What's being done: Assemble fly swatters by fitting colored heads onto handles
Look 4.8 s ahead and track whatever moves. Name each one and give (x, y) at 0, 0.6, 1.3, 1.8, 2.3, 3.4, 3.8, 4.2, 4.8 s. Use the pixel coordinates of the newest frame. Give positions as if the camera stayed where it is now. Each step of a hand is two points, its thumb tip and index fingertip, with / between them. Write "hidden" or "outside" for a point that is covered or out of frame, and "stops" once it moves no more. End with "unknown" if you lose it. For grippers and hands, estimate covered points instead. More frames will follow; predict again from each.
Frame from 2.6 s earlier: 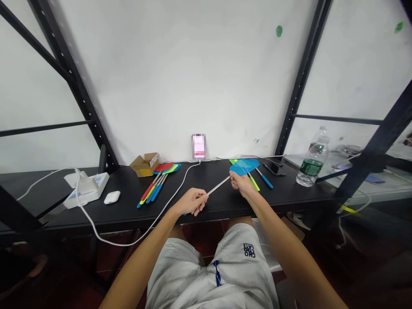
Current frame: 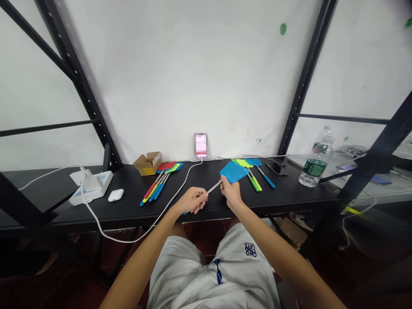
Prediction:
blue fly swatter: (227, 176) (165, 157) (159, 171) stops
green fly swatter: (236, 161) (236, 161) (236, 161) (238, 168) (212, 157) (231, 167) (247, 166) (232, 172) (224, 172)
green handle grip: (253, 184) hidden hidden (245, 182) (224, 178) (198, 207) (192, 201) (188, 196) (182, 189)
left hand: (210, 196)/(207, 202) (161, 177)/(158, 178) (156, 183)/(150, 185) (155, 183)/(148, 186) (194, 182)/(194, 184) (215, 193)/(211, 198) (203, 185)/(201, 188) (197, 181)/(197, 176) (213, 190)/(214, 194)
right hand: (220, 175)/(221, 183) (237, 171)/(237, 174) (244, 179)/(248, 177) (244, 182)/(246, 179) (225, 181)/(225, 173) (217, 173)/(214, 184) (229, 168)/(227, 175) (218, 178)/(220, 185) (224, 172)/(223, 178)

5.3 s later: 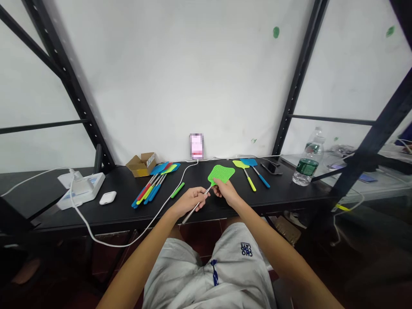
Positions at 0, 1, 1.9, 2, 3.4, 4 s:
right hand: (214, 178)/(214, 187) (210, 178)/(211, 191) (216, 174)/(216, 187) (219, 173)/(219, 185) (211, 179)/(212, 190) (208, 182)/(209, 194)

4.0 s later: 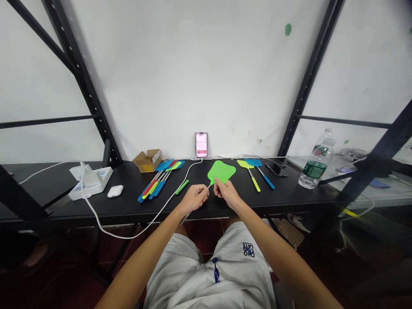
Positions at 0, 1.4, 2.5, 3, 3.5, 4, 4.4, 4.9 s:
green fly swatter: (214, 179) (239, 174) (237, 174) (231, 175) (230, 174) (228, 174) (225, 176) (220, 168)
green handle grip: (182, 187) (191, 186) (196, 187) (198, 189) hidden hidden hidden (193, 184)
left hand: (210, 190)/(209, 196) (188, 187)/(192, 183) (199, 188)/(201, 187) (201, 189)/(204, 188) (203, 189)/(205, 190) (202, 188)/(204, 189) (202, 188)/(204, 188) (197, 183)/(198, 182)
right hand: (213, 180)/(214, 192) (232, 171)/(231, 180) (229, 172)/(232, 180) (224, 174)/(226, 182) (228, 171)/(228, 180) (227, 172)/(227, 180) (225, 173)/(223, 184) (221, 174)/(222, 183)

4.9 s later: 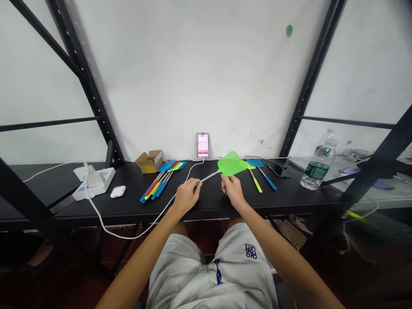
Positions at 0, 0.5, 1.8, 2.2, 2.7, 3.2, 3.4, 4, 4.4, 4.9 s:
green fly swatter: (223, 169) (163, 158) (159, 171) stops
green handle grip: (196, 185) (150, 175) (143, 191) stops
yellow swatter head: (248, 166) (248, 166) (207, 166) (169, 162) (217, 146) (248, 166) (248, 171) (258, 173) (252, 171) (235, 173)
metal swatter rod: (252, 174) hidden (223, 177) (199, 179) (213, 181) (222, 180) (220, 181) (224, 180) (221, 184) (213, 190)
yellow handle grip: (257, 185) hidden (233, 184) (225, 194) (207, 213) (209, 188) (204, 189) (196, 185) (195, 186) (190, 188)
left hand: (200, 184)/(201, 183) (152, 177)/(153, 173) (193, 184)/(190, 186) (203, 183)/(203, 190) (212, 196)/(214, 191) (206, 192)/(208, 193) (201, 191)/(203, 191) (194, 188)/(194, 189) (193, 187)/(193, 187) (212, 195)/(212, 190)
right hand: (224, 175)/(224, 184) (244, 177)/(249, 176) (232, 186)/(231, 185) (211, 190)/(212, 192) (208, 190)/(210, 196) (222, 173)/(219, 181) (230, 171)/(226, 176) (243, 172)/(238, 175) (239, 170)/(232, 176) (224, 175)/(218, 184)

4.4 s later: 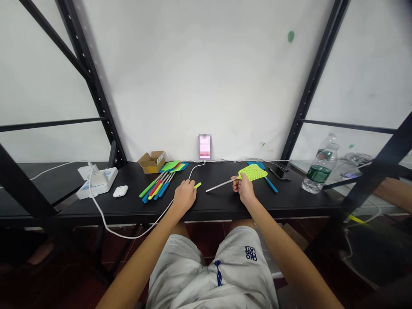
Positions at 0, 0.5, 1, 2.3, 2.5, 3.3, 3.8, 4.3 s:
yellow swatter head: (253, 173) (237, 174) (234, 176) (222, 182) (223, 185) (223, 184) (223, 184) (223, 181)
metal swatter rod: (222, 185) (214, 190) (212, 189) (190, 197) stops
left hand: (195, 188)/(194, 188) (213, 195)/(213, 191) (210, 193)/(210, 194) (208, 191)/(207, 194) (208, 192)/(207, 197) (208, 192)/(207, 197) (210, 192)/(206, 198) (211, 192)/(205, 199)
right hand: (240, 172)/(234, 178) (225, 176)/(220, 185) (219, 178)/(215, 192) (228, 180)/(227, 181) (229, 184)/(228, 183) (231, 185)/(230, 180) (232, 182)/(233, 180) (233, 181)/(228, 178)

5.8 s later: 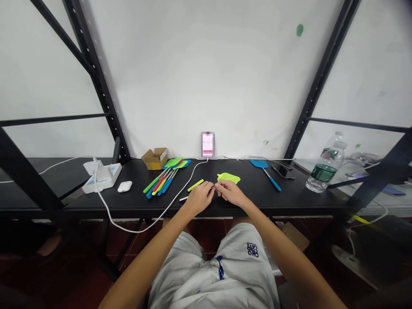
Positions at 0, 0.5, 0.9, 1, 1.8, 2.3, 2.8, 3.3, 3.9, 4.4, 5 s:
yellow swatter head: (229, 178) (229, 178) (229, 178) (229, 178) (229, 178) (229, 178) (228, 180) (219, 189) (221, 194) (253, 174) (248, 174)
metal swatter rod: (198, 192) (226, 179) (235, 174) (235, 175) (228, 179) (227, 181) (218, 178) (214, 172) (206, 169) (219, 180) (224, 183)
yellow handle grip: (196, 185) (200, 183) (203, 182) (204, 186) (210, 185) (211, 187) hidden hidden hidden hidden hidden
left hand: (214, 189)/(214, 191) (210, 185)/(210, 186) (202, 187)/(202, 183) (201, 187)/(203, 185) (206, 186)/(211, 186) (214, 187)/(212, 188) (211, 186)/(210, 187) (206, 182)/(206, 184) (202, 179)/(203, 182) (213, 185)/(207, 192) (216, 189)/(209, 195)
right hand: (216, 185)/(219, 192) (242, 171)/(244, 178) (250, 170)/(252, 176) (249, 170)/(251, 176) (244, 170)/(245, 177) (237, 173)/(239, 180) (231, 177)/(231, 176) (218, 205)/(219, 190) (228, 195)/(220, 196) (255, 166)/(253, 167) (250, 165)/(248, 169)

